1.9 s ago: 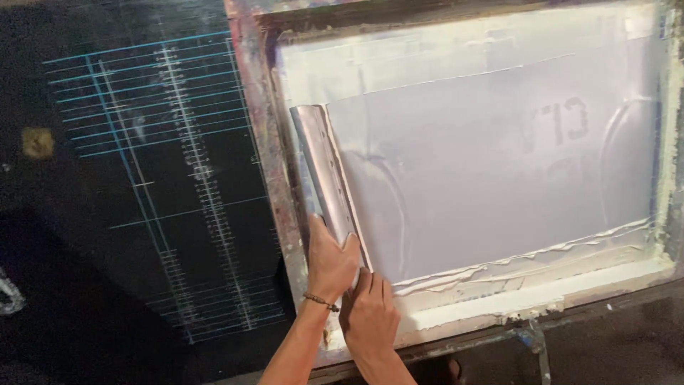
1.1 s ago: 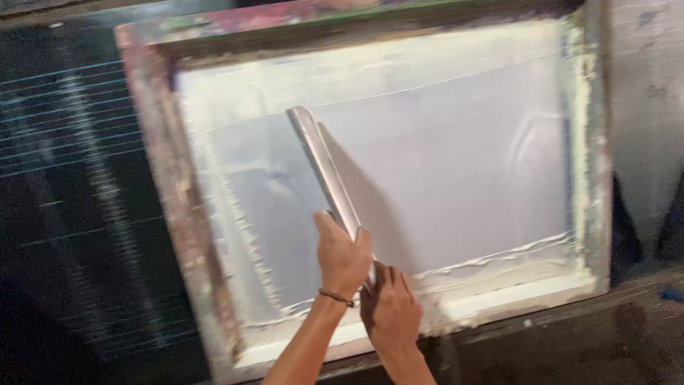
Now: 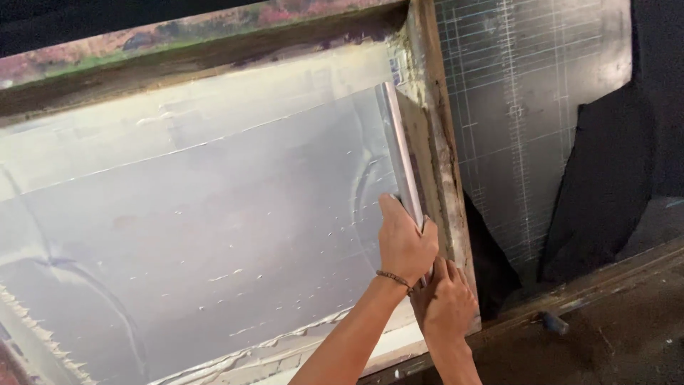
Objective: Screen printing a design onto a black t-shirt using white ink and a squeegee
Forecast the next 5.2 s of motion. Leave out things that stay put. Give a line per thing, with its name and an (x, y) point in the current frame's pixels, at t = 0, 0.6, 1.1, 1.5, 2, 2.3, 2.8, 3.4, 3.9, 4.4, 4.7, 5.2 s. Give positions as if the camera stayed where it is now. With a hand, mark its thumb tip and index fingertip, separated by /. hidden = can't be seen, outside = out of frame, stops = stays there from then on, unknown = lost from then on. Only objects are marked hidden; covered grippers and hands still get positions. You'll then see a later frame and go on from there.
metal squeegee with red blade: (411, 190) (361, 212) (286, 229) (234, 241) (174, 267) (146, 278) (130, 272) (216, 345) (346, 335) (348, 359) (353, 360) (364, 356)
wooden screen printing frame: (208, 225) (208, 225) (208, 225) (208, 225) (208, 225) (208, 225) (208, 225) (208, 225) (208, 225) (208, 225) (208, 225) (237, 229)
left hand: (426, 218)/(407, 217) (368, 246)/(351, 240) (279, 272)/(262, 269) (210, 287)/(192, 284) (145, 310)/(131, 304) (113, 323)/(99, 317) (104, 328)/(84, 322) outside (279, 384)/(266, 374) outside outside outside
right hand: (421, 274)/(429, 266) (370, 299)/(382, 291) (298, 326)/(309, 309) (235, 361)/(249, 343) (175, 382)/(189, 367) (141, 376)/(156, 362) (127, 384)/(138, 373) outside/(283, 356) (413, 332)/(389, 311) (436, 361)/(400, 337) (429, 331)/(428, 295) (498, 250)/(494, 246)

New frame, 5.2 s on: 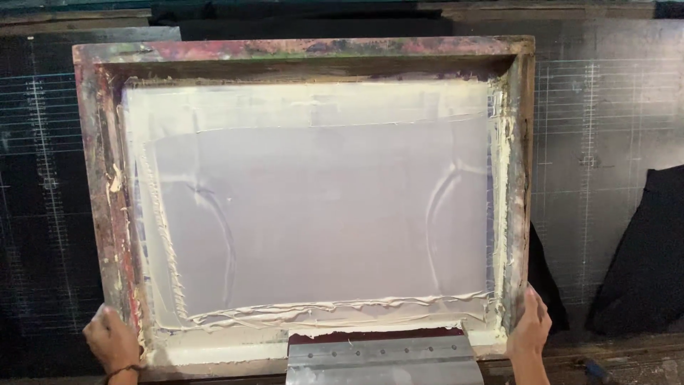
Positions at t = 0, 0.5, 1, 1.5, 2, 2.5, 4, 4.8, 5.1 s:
wooden screen printing frame: (313, 203) (307, 206) (308, 206) (313, 203) (316, 200) (320, 193) (326, 183) (328, 187) (318, 187)
left hand: (106, 311)/(117, 323) (95, 305)/(101, 314) (87, 296)/(95, 306) (82, 292)/(95, 304) (82, 302)/(85, 313) (80, 296)/(91, 302) (109, 297)/(116, 307) (97, 303)/(109, 309) (90, 288)/(105, 279)
right hand: (531, 292)/(528, 289) (527, 291)/(523, 286) (537, 292)/(530, 284) (534, 287)/(532, 275) (533, 286)/(529, 277) (535, 280)/(525, 272) (519, 284)/(523, 302) (520, 287)/(523, 277) (521, 274)/(518, 267)

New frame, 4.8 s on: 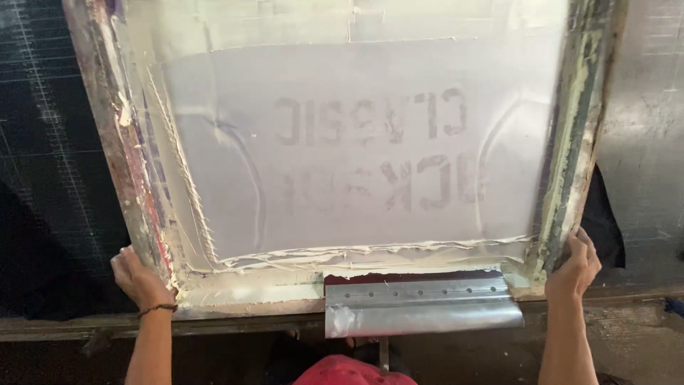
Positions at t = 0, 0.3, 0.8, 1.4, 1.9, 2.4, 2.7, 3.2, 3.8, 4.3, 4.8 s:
metal squeegee with red blade: (421, 304) (417, 305) (416, 297) (402, 305) (402, 305) (402, 305) hidden hidden hidden hidden hidden
left hand: (123, 251)/(137, 257) (112, 238)/(126, 229) (110, 229)/(129, 228) (169, 253)/(169, 250) (181, 308)/(195, 289) (78, 363)/outside outside outside outside outside outside
right hand: (573, 238)/(575, 226) (577, 224)/(573, 216) (579, 212)/(576, 195) (514, 236)/(517, 229) (292, 299)/(284, 285) (113, 335)/(105, 327) (8, 361)/outside outside outside outside outside

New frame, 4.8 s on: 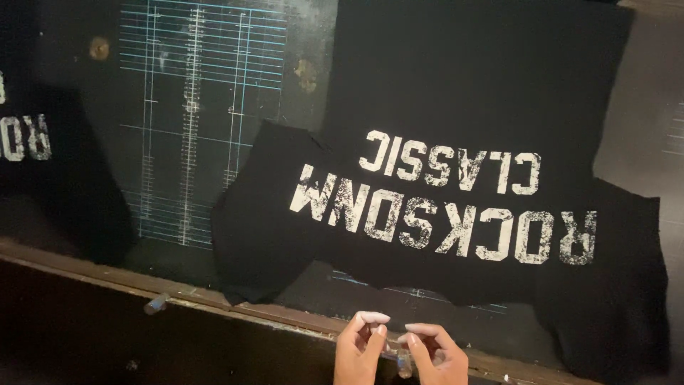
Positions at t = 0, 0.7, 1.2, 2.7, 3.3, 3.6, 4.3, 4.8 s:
left hand: (381, 326)/(390, 322) (346, 306)/(352, 300) (304, 264)/(314, 262) (312, 251)/(322, 253) (314, 251)/(324, 254) stops
right hand: (411, 333)/(404, 330) (388, 303)/(389, 307) (347, 267)/(342, 260) (346, 256)/(359, 241) (346, 253)/(360, 237) (343, 256)/(352, 253) (336, 259)/(343, 260) (336, 260)/(342, 262)

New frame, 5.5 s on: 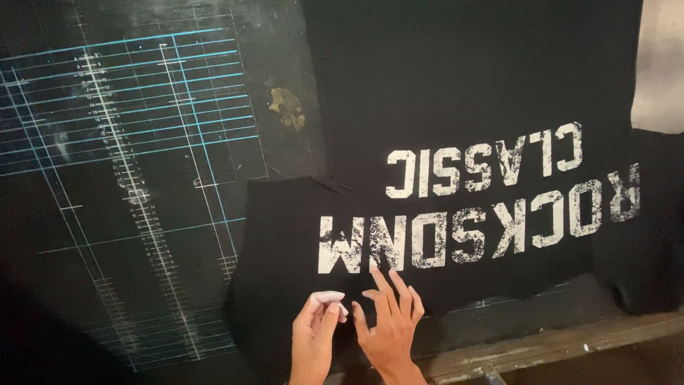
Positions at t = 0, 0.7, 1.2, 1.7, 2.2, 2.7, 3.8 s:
left hand: (334, 305)/(344, 300) (336, 303)/(346, 299) (336, 304)/(345, 299) (337, 303)/(346, 299) (337, 304)/(347, 299) (338, 305)/(349, 302) (472, 308)/(479, 304)
right hand: (357, 300)/(364, 298) (358, 301)/(365, 299) (357, 304)/(363, 300) (357, 304)/(362, 301) (358, 303)/(362, 301) (369, 304)/(371, 303) (529, 290)/(523, 297)

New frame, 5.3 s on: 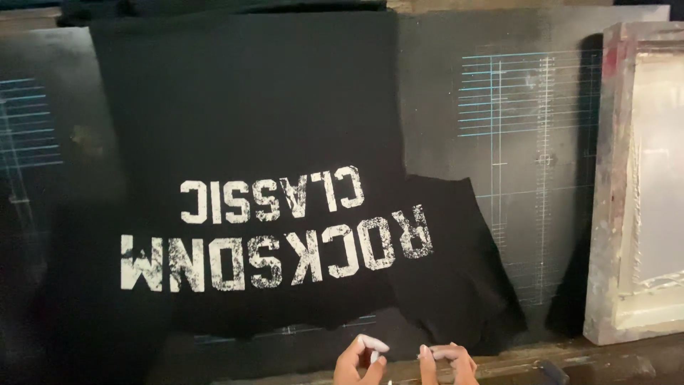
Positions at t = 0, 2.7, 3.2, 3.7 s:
metal squeegee with red blade: hidden (544, 294) (562, 296) (585, 301)
wooden screen printing frame: (647, 182) (610, 165) (630, 167) (645, 172)
left hand: (382, 359)/(388, 354) (497, 253)/(487, 248) (453, 258)/(432, 254) (433, 251)/(421, 253)
right hand: (426, 343)/(425, 363) (619, 236)/(613, 224) unknown

